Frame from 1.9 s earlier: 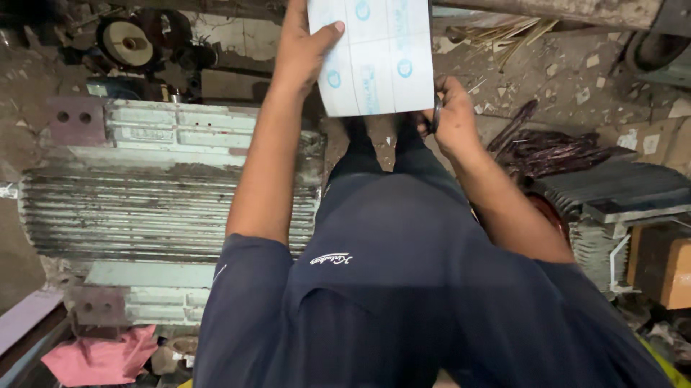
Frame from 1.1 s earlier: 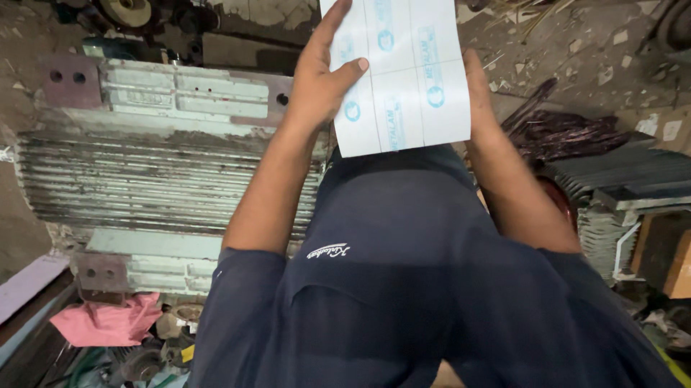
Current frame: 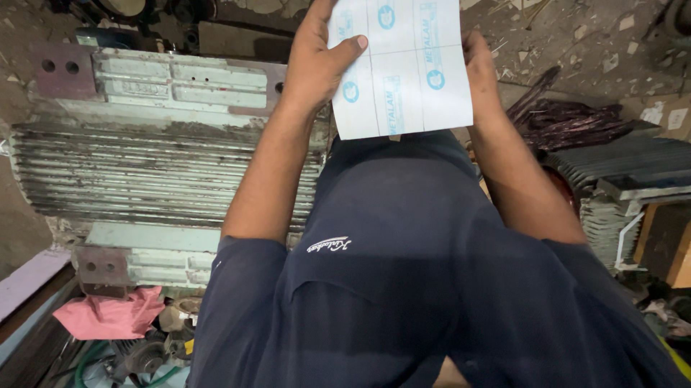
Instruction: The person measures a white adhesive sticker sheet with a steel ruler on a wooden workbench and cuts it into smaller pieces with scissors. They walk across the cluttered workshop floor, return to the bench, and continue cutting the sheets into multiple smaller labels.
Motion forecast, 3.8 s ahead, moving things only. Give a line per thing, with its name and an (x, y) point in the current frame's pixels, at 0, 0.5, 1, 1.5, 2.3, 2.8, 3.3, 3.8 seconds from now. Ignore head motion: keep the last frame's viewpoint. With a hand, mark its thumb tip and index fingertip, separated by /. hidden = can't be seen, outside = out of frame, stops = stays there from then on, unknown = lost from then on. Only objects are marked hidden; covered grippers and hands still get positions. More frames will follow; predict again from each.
white sticker sheet with blue logos: (397, 63) (401, 62) (398, 62) (404, 60) (403, 63) (402, 61) (409, 52) (414, 62)
left hand: (363, 42)/outside (364, 41)/outside (362, 43)/outside (369, 50)/outside (366, 50)/outside (367, 49)/outside (373, 58)/outside (378, 68)/outside
right hand: (441, 46)/(447, 45) (442, 48)/(448, 41) (440, 50)/(450, 47) (441, 38)/(453, 25) (439, 40)/(451, 29) (441, 41)/(455, 39) (447, 20)/(465, 10) (459, 4)/outside

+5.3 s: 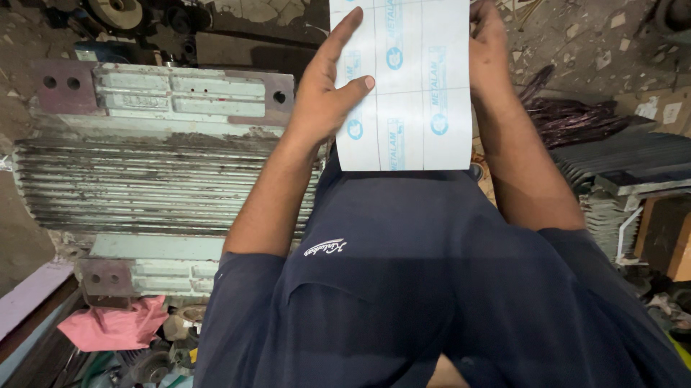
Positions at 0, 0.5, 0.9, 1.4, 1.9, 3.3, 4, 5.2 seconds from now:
white sticker sheet with blue logos: (403, 78) (401, 75) (409, 74) (413, 76) (414, 77) outside outside outside
large black scissors: hidden hidden hidden hidden hidden (504, 44) outside outside
left hand: (370, 83)/(357, 15) (368, 79)/(356, 13) (375, 88)/(366, 19) (379, 92)/(370, 20) (380, 95)/(373, 23) (333, 0)/outside outside outside
right hand: (441, 24)/(456, 12) (442, 23)/(457, 13) (452, 1)/outside outside outside (476, 84)/(491, 85) (532, 31)/(550, 19) outside

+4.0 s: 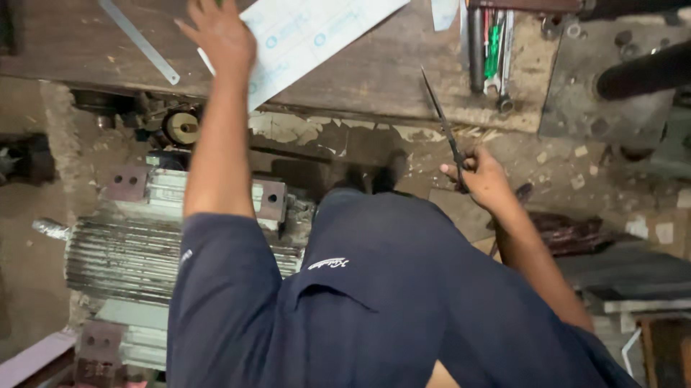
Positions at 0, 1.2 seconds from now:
white sticker sheet with blue logos: (297, 32) (306, 17)
large black scissors: (448, 135) (394, 96)
left hand: (239, 20)/outside (342, 67)/(332, 10)
right hand: (445, 168)/(462, 159) (395, 127)/(402, 133)

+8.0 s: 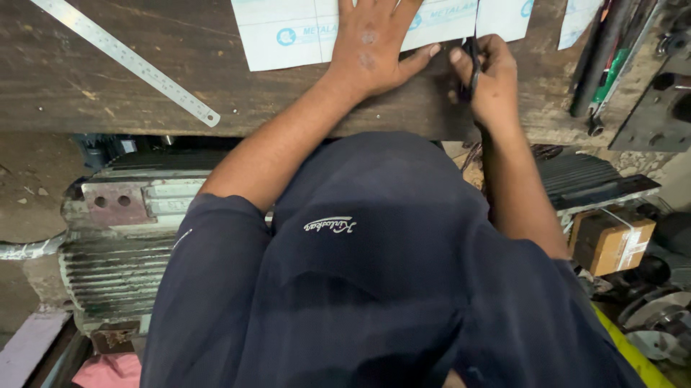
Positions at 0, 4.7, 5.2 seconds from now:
large black scissors: (473, 45) (413, 83) (408, 85)
right hand: (455, 50)/(468, 55) (397, 105)/(415, 106) (392, 109)/(410, 108)

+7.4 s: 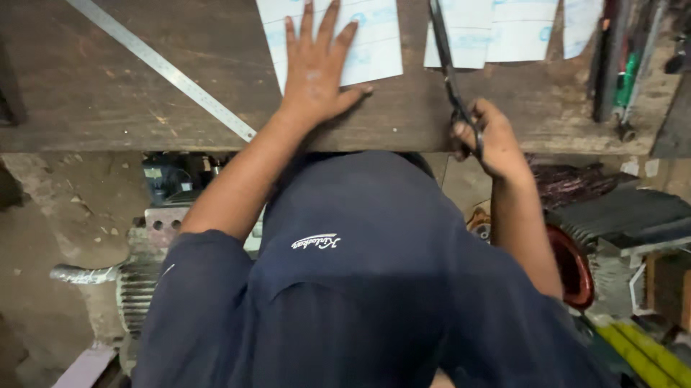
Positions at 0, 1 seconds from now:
white sticker sheet with blue logos: (333, 32) (336, 3)
large black scissors: (449, 78) (422, 124)
left hand: (367, 90)/(351, 21) (336, 67)/(323, 12)
right hand: (454, 124)/(463, 124) (435, 157)/(445, 151)

